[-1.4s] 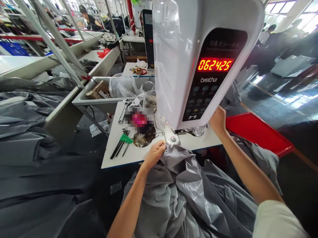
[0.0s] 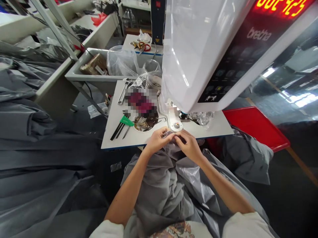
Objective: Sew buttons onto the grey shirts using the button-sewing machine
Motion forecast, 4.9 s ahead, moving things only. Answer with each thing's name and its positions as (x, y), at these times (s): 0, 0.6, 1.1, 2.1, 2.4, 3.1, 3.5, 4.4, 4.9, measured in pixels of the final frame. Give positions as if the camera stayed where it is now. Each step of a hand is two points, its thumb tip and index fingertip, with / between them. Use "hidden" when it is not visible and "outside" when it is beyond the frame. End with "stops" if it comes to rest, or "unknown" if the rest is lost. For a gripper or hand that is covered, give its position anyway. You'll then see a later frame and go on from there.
grey shirt: (174, 185) (180, 187) (180, 179) (185, 177) (186, 177) (185, 176) (185, 174) (178, 177) (178, 182)
left hand: (173, 134)/(169, 137) (177, 125)/(172, 131) (174, 123)/(172, 123) (179, 128)/(177, 125) stops
right hand: (176, 136)/(174, 137) (181, 123)/(179, 125) (181, 121)/(180, 123) (210, 119)/(207, 117) (204, 121)/(200, 120) (213, 119)/(210, 117) (194, 124)/(193, 123) (182, 130)/(175, 124) (180, 123)/(179, 124)

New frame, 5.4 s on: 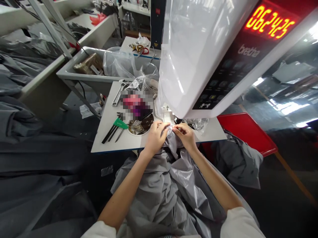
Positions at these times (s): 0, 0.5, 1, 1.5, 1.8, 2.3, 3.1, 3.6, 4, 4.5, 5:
grey shirt: (171, 188) (173, 190) (178, 188) (177, 187) (177, 187) (175, 183) (172, 181) (173, 194) (169, 195) (168, 195) (171, 193)
left hand: (167, 129)/(170, 124) (172, 132)/(171, 128) (172, 132)/(171, 128) (172, 132)/(171, 128) (172, 131)/(171, 128) (172, 131)/(171, 128) (171, 132)/(171, 128) (172, 132)/(171, 128) stops
right hand: (173, 128)/(173, 128) (176, 129)/(173, 128) (195, 118)/(191, 117) (190, 115)/(191, 117) (193, 115)/(194, 118) (180, 125)/(179, 126) (174, 128)/(173, 128) (179, 124)/(179, 129) (178, 125)/(180, 130) (178, 125)/(180, 131) (180, 126)/(180, 131)

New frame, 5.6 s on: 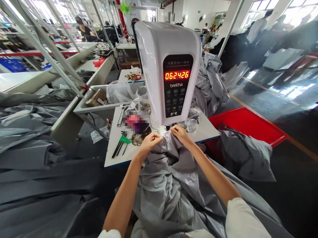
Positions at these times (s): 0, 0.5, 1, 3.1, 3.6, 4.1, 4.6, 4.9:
grey shirt: (174, 185) (175, 181) (180, 179) (186, 212) (165, 227) outside outside outside
left hand: (163, 138)/(160, 139) (162, 147)/(158, 153) (167, 172)/(162, 169) unknown
right hand: (170, 128)/(172, 132) (176, 140)/(178, 144) (198, 171)/(203, 179) outside (164, 193)/(160, 172) outside outside outside

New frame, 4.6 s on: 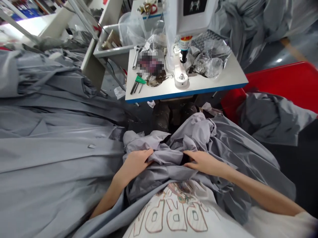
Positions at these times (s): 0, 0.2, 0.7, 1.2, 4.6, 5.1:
grey shirt: (166, 159) (164, 159) (165, 164) (172, 155) hidden outside
left hand: (150, 160)/(151, 156) (137, 161)/(139, 163) (139, 159)/(133, 153) (140, 155)/(137, 146) unknown
right hand: (184, 163)/(182, 153) (173, 164)/(172, 152) (179, 193)/(182, 189) (197, 139)/(202, 143) unknown

